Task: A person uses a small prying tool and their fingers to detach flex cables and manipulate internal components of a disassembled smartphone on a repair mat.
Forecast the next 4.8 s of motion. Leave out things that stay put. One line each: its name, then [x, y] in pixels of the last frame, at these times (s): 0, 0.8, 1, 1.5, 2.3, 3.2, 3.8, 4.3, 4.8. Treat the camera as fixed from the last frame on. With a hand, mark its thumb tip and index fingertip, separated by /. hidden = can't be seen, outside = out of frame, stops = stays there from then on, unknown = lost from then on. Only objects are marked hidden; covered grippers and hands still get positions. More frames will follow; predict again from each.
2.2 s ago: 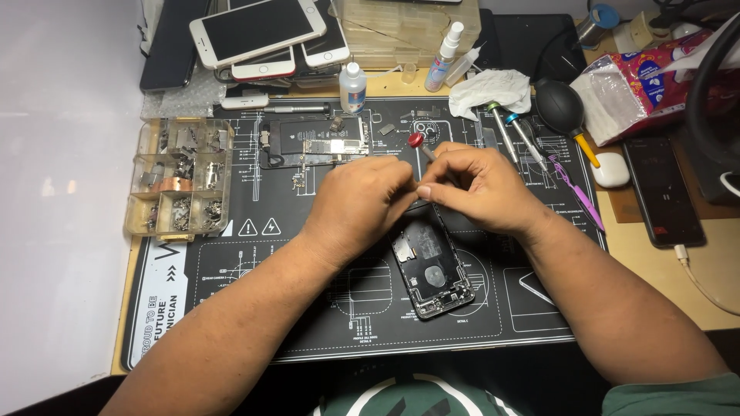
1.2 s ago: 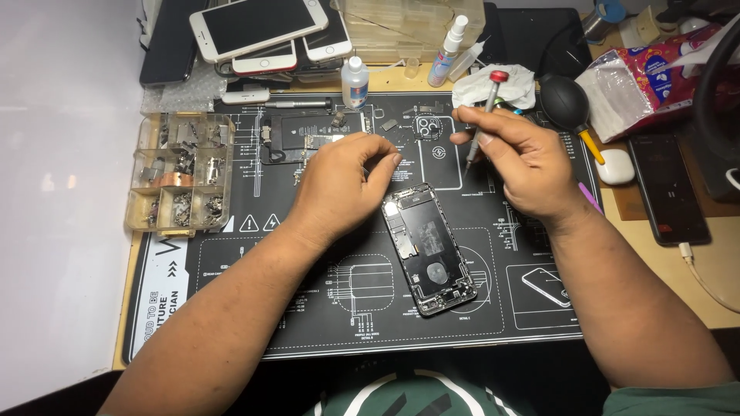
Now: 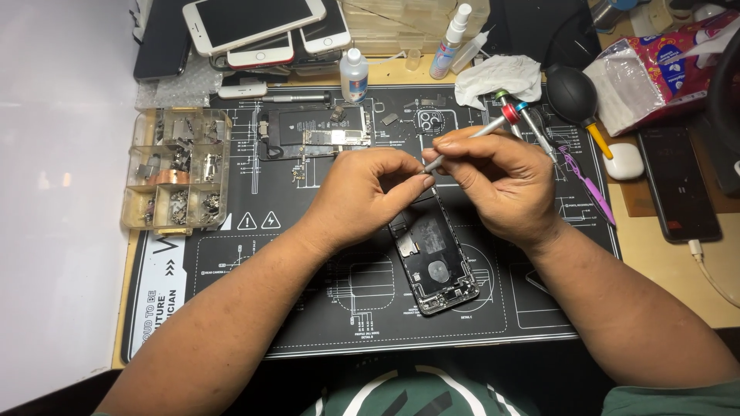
silver screwdriver with red cap: [467, 141] [448, 146] [451, 145] [491, 80] [491, 87] [422, 172] [414, 179] [417, 171] [417, 173]
left hand: [423, 176]/[426, 178] [390, 155]/[396, 155] [390, 156]/[395, 155] [398, 164]/[396, 163] [388, 169]/[393, 170] [383, 202]/[392, 180] stops
right hand: [440, 161]/[439, 151] [436, 159]/[426, 156] [439, 155]/[430, 151] [459, 125]/[472, 73] [487, 99]/[477, 75] [418, 188]/[427, 125] [419, 178]/[408, 135] [420, 176]/[415, 122] [414, 187]/[413, 126]

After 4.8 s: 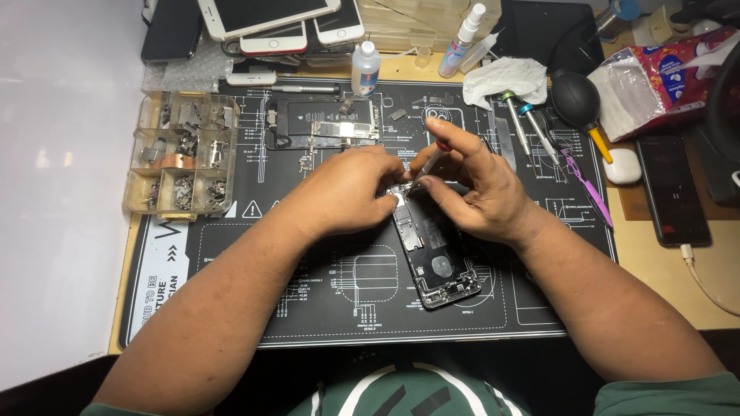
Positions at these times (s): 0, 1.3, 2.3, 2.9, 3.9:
silver screwdriver with red cap: [429, 166] [473, 129] [544, 93] [547, 93] [480, 142]
left hand: [390, 198]/[397, 170] [399, 202]/[387, 204] [419, 154]/[413, 158] [463, 128]/[452, 126] [400, 233]/[417, 174]
right hand: [424, 181]/[428, 120] [459, 153]/[495, 80] [522, 109]/[586, 39] [528, 106]/[581, 38] [470, 167]/[494, 94]

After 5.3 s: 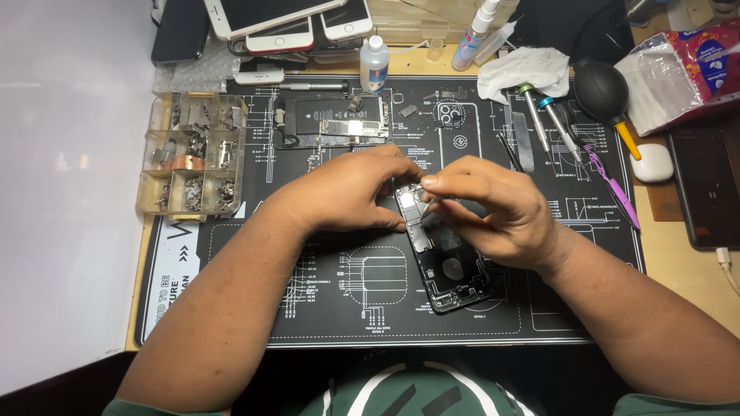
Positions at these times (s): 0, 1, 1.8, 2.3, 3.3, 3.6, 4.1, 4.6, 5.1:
silver screwdriver with red cap: [431, 201] [436, 197] [492, 129] [489, 131] [505, 120] [473, 149] [430, 189] [421, 203] [421, 205]
left hand: [404, 229]/[414, 180] [402, 228]/[414, 179] [417, 185]/[415, 186] [427, 184]/[426, 185] [402, 123]/[403, 120] [392, 174]/[406, 164] [392, 223]/[412, 188] [395, 224]/[408, 185] [394, 223]/[404, 185]
right hand: [437, 205]/[423, 184] [437, 207]/[429, 155] [477, 149]/[534, 68] [472, 152]/[532, 70] [488, 137]/[556, 60] [460, 176]/[492, 103] [428, 212]/[434, 144] [419, 218]/[416, 171] [426, 207]/[410, 173]

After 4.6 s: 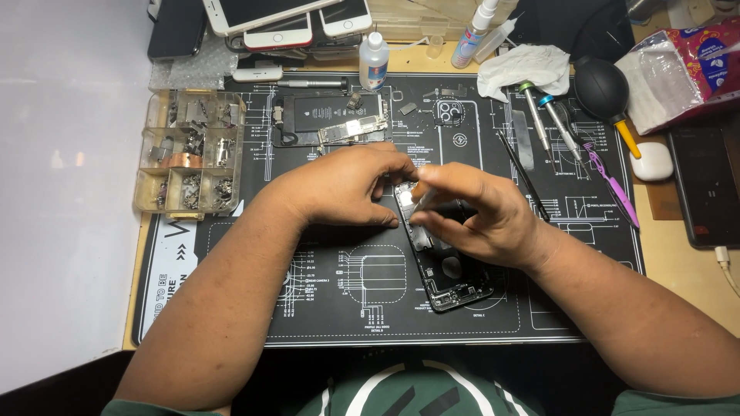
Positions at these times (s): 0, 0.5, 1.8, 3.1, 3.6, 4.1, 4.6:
silver screwdriver with red cap: [422, 201] [422, 204] [429, 190] [477, 141] [478, 141] [494, 127] [498, 124]
left hand: [395, 222]/[408, 183] [395, 221]/[404, 183] [395, 222]/[406, 182] [416, 201]/[417, 190] [421, 194]/[418, 190] [404, 146]/[401, 138] [412, 127]/[404, 127]
right hand: [420, 216]/[417, 169] [427, 206]/[411, 171] [428, 207]/[431, 144] [461, 168]/[513, 86] [462, 166]/[514, 86] [478, 146]/[546, 69] [482, 141]/[547, 65]

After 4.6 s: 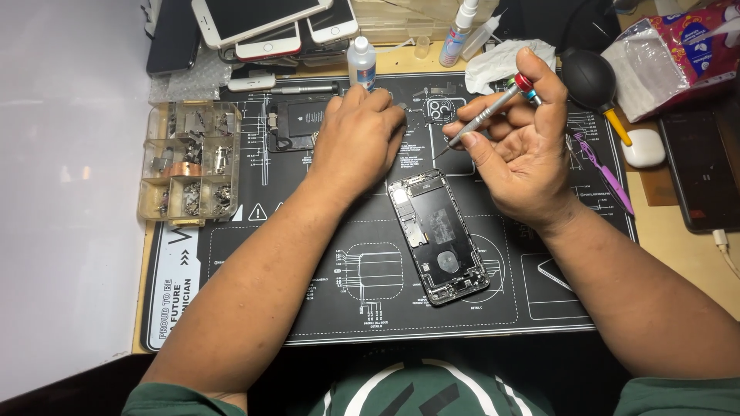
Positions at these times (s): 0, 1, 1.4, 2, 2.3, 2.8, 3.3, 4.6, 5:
silver screwdriver with red cap: [481, 118] [485, 116] [477, 123] [449, 145] [441, 151] [435, 155] [432, 159] [455, 146] [450, 156]
left hand: [402, 126]/[394, 127] [382, 142]/[393, 126] [382, 206]/[394, 180] [399, 225]/[406, 181] [401, 225]/[406, 182] [400, 224]/[404, 184] [401, 224]/[400, 185] [400, 223]/[406, 183] [406, 221]/[407, 182]
right hand: [467, 136]/[524, 59] [472, 134]/[524, 58] [467, 142]/[509, 65] [440, 171]/[462, 101] [435, 174]/[452, 107] [431, 175]/[444, 113] [427, 179]/[438, 122] [449, 157]/[459, 102] [444, 157]/[436, 123]

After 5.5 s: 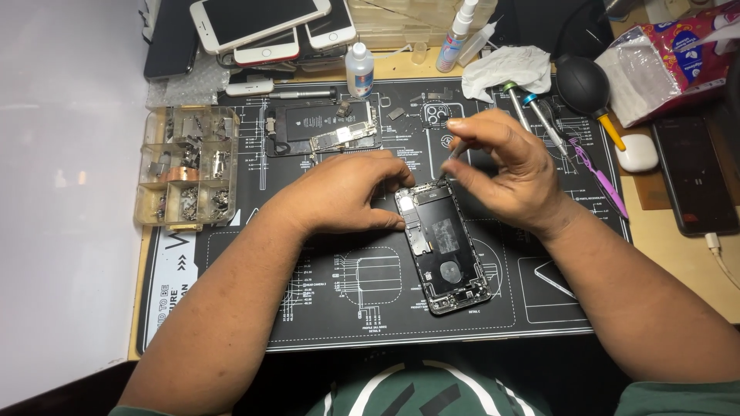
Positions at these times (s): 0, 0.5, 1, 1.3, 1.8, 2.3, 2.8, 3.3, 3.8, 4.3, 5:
silver screwdriver with red cap: [456, 154] [453, 154] [458, 147] [482, 121] [506, 66] [501, 72] [517, 60] [474, 141] [468, 144] [460, 155] [464, 152]
right hand: [447, 162]/[448, 122] [446, 180]/[450, 120] [455, 165]/[467, 94] [478, 141]/[511, 71] [480, 109]/[487, 60] [475, 124]/[482, 64] [495, 97]/[503, 46] [471, 162]/[510, 67] [462, 159]/[476, 92] [449, 175]/[451, 130] [473, 153]/[465, 106]

